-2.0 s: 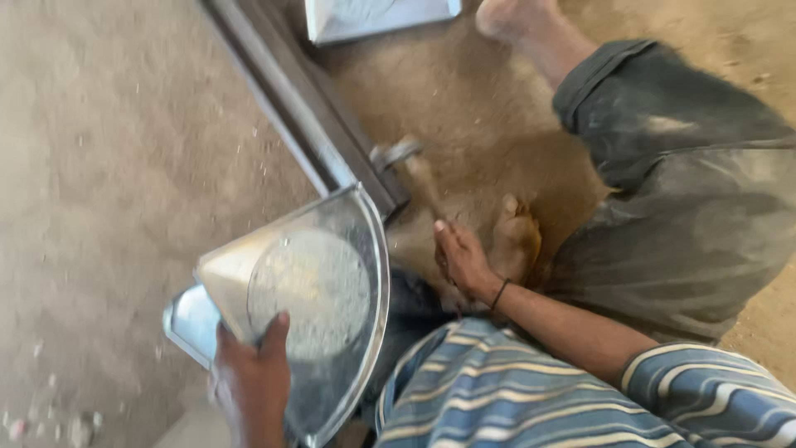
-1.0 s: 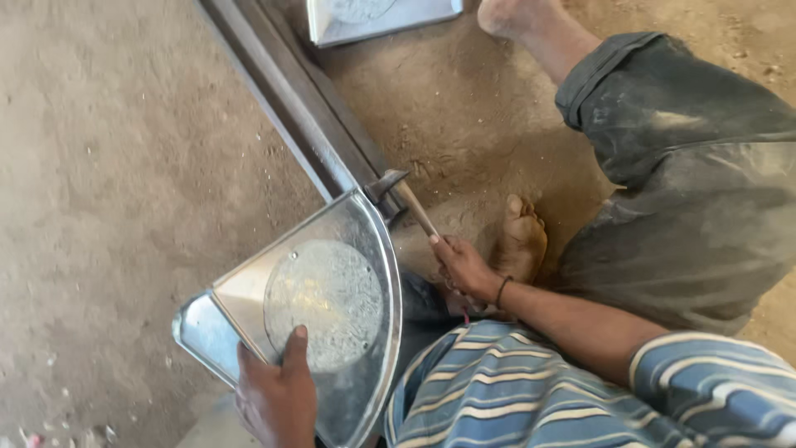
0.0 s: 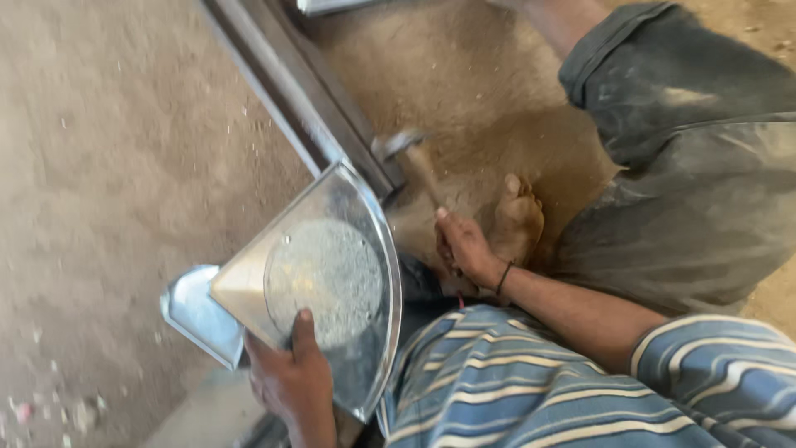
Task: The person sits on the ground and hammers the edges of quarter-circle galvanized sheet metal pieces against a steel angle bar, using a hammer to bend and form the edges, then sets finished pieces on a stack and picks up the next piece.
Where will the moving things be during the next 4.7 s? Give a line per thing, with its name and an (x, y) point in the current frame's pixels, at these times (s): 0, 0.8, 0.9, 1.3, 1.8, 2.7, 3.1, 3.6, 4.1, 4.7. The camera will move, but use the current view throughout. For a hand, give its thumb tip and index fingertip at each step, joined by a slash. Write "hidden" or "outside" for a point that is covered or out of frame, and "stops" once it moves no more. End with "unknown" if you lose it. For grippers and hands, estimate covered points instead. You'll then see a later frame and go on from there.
wooden-handled hammer: (427, 180) (416, 207) (424, 193) (423, 190) (420, 180) (444, 188) (436, 185) (435, 187) (444, 183) (448, 183)
quarter-circle galvanized metal tray: (317, 286) (318, 280) (315, 279) (309, 289) (303, 290) (303, 247) (299, 162) (298, 158) (304, 161) (309, 168)
left hand: (307, 316)/(258, 317) (306, 309)/(253, 317) (305, 311)/(252, 319) (295, 315)/(239, 317) (290, 320)/(232, 317) (252, 266)/(254, 256) (303, 177)/(321, 184) (307, 180)/(331, 199) (294, 194)/(271, 205) (277, 185)/(255, 208)
right hand: (440, 218)/(443, 247) (426, 232)/(435, 257) (435, 223)/(439, 251) (436, 219)/(439, 247) (432, 214)/(439, 244) (433, 204)/(445, 220) (426, 205)/(437, 215) (422, 209)/(435, 216) (437, 208)/(449, 214) (441, 208)/(452, 214)

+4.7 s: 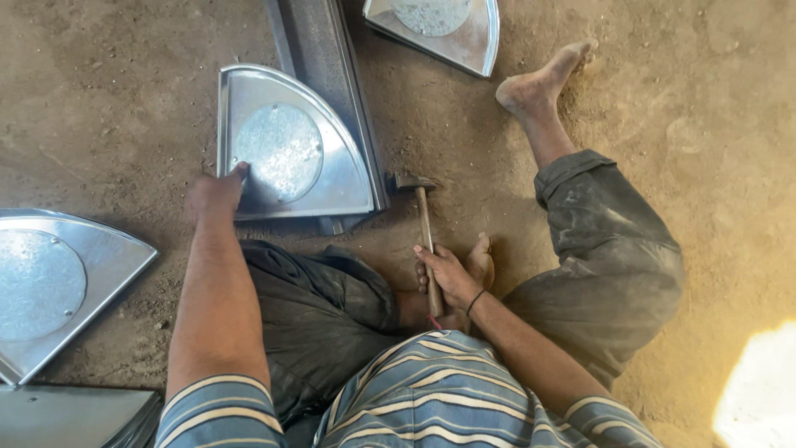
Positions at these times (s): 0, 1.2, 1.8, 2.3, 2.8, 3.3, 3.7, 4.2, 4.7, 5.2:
wooden-handled hammer: (425, 225) (444, 213) (455, 203) (418, 215) (418, 230) (412, 230) (416, 225) stops
quarter-circle galvanized metal tray: (285, 154) (265, 143) (268, 144) (266, 142) (318, 60) outside stops
left hand: (256, 154)/(199, 166) (243, 147)/(200, 168) (244, 142)/(198, 162) (247, 142)/(190, 163) (280, 70)/(279, 71) outside (221, 153)/(182, 137) (106, 263)/(104, 262) (50, 324)/(60, 336) (37, 329)/(56, 335)
right hand: (413, 244)/(416, 253) (441, 247)/(448, 257) (451, 247)/(445, 255) (426, 246)/(424, 267) (416, 258)/(432, 269) (416, 272)/(430, 275) (417, 262)/(425, 263) (412, 247)/(421, 253) stops

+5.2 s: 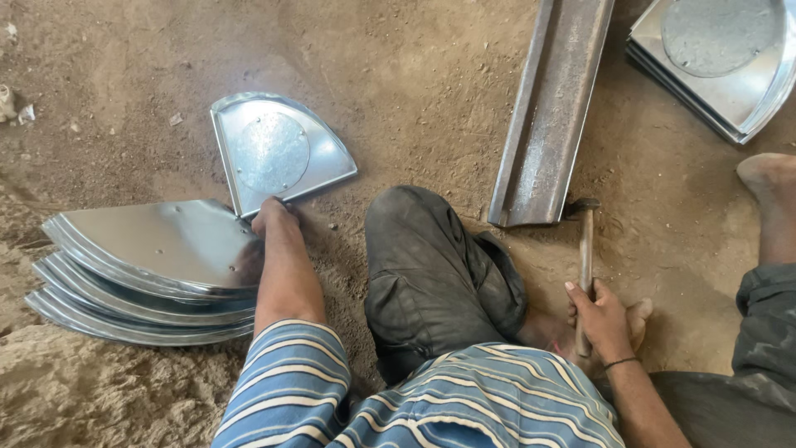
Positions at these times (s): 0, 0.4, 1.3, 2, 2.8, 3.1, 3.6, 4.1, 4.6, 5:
wooden-handled hammer: (586, 254) (591, 253) (592, 255) (632, 272) stops
quarter-circle galvanized metal tray: (274, 153) (274, 149) (271, 148) (426, 218) (450, 193) (472, 180) (513, 168) (531, 83) (509, 94) (537, 105)
left hand: (269, 191)/(274, 202) (267, 189)/(268, 203) (338, 160)/(336, 157) (501, 282)/(513, 274) (394, 185)/(383, 173) (470, 194)/(424, 160) (521, 185)/(528, 141) (567, 128)/(547, 94) (545, 134)/(522, 97) (540, 114)/(523, 82)
right hand: (565, 280)/(570, 290) (566, 280)/(568, 288) (568, 282)/(572, 291) (569, 243)/(535, 248) (516, 261)/(515, 268) (517, 274)/(517, 276) (512, 278)/(511, 282) (562, 195)/(562, 198) (560, 197)/(558, 203) (590, 228)/(586, 232)

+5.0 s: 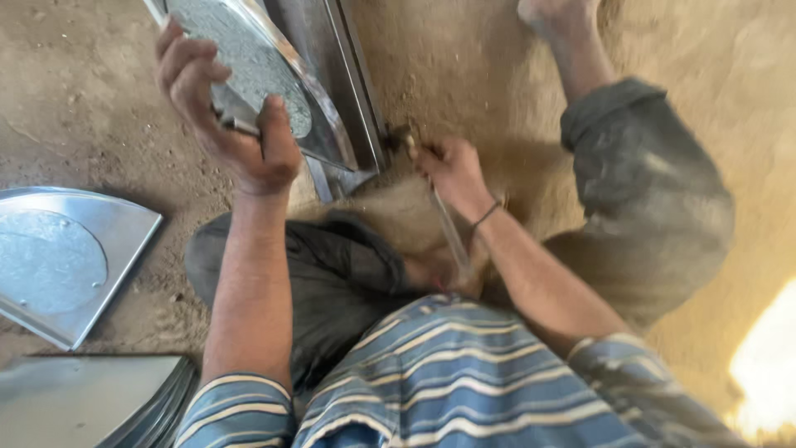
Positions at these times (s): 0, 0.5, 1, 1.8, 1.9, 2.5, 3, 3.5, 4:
wooden-handled hammer: (442, 212) (442, 212) (442, 212) (442, 212) (442, 212) (448, 178) (425, 161) (420, 142) (473, 137)
quarter-circle galvanized metal tray: (249, 72) (220, 56) (217, 60) (219, 46) (218, 49) (219, 43) (218, 40) (222, 34) (221, 40)
left hand: (250, 90)/(186, 71) (239, 100)/(168, 88) (231, 120)/(160, 103) (226, 105)/(158, 95) (226, 100)/(159, 93) (225, 101)/(161, 95) (223, 101)/(159, 91) (224, 104)/(159, 90) (219, 100)/(152, 86)
right hand: (412, 149)/(412, 153) (373, 135)/(373, 133) (372, 133)/(372, 133) (446, 180)/(568, 110) (433, 173)/(485, 106) (445, 228)/(452, 231) (432, 200)/(439, 211) (432, 187)/(433, 204) (454, 186)/(437, 212)

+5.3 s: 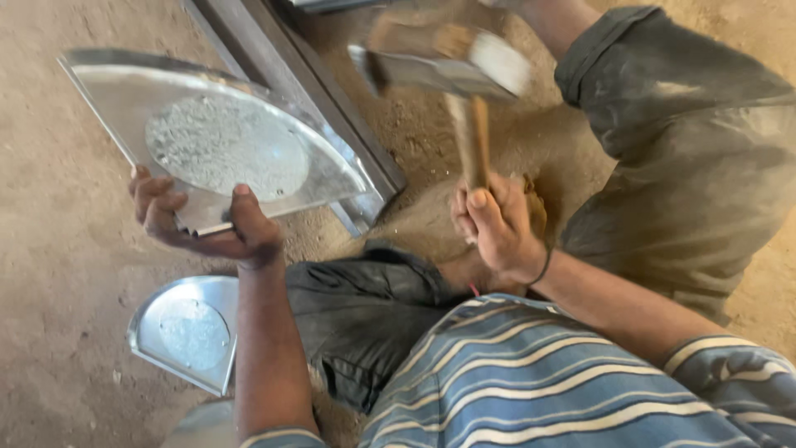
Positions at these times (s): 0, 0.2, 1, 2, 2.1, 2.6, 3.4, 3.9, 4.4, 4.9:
wooden-handled hammer: (470, 137) (411, 173) (446, 186) (447, 171) (419, 197) (423, 172) (425, 181) (442, 164) (429, 193) (425, 206)
quarter-circle galvanized metal tray: (224, 147) (221, 144) (235, 158) (246, 158) (246, 158) (255, 164) (247, 164) (230, 151) (231, 152) (246, 164)
left hand: (237, 193)/(182, 197) (234, 193)/(180, 193) (238, 203)/(179, 204) (238, 207)/(178, 200) (240, 205)/(180, 198) (242, 213)/(183, 208) (240, 208)/(185, 212) (236, 201)/(183, 208) (246, 210)/(195, 221) (248, 217)/(201, 225)
right hand: (473, 203)/(466, 218) (435, 198)/(440, 217) (449, 216)/(451, 248) (448, 208)/(451, 242) (435, 216)/(449, 250) (437, 213)/(444, 237) (448, 209)/(449, 243) (444, 219)/(444, 252) (441, 224)/(449, 256) (442, 221)/(452, 254)

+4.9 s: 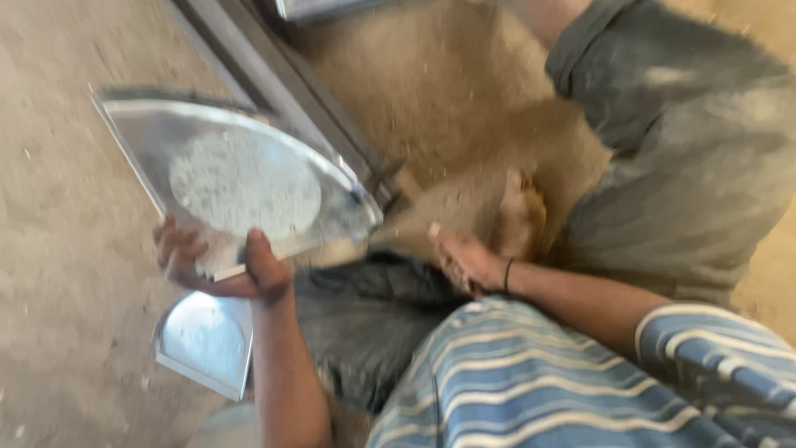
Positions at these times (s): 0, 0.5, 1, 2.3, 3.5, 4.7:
wooden-handled hammer: (420, 209) (434, 194) (416, 184) (438, 187) (466, 141) (472, 195)
quarter-circle galvanized metal tray: (243, 183) (255, 190) (254, 191) (263, 196) (272, 215) (277, 215)
left hand: (248, 232)/(204, 243) (244, 236)/(191, 232) (241, 239)/(195, 241) (239, 252)/(193, 249) (240, 265)/(196, 260) (242, 259)/(202, 259)
right hand: (442, 221)/(454, 253) (446, 219)/(456, 252) (434, 210)/(438, 224) (447, 214)/(446, 230) (471, 211)/(467, 238) (454, 226)/(450, 231)

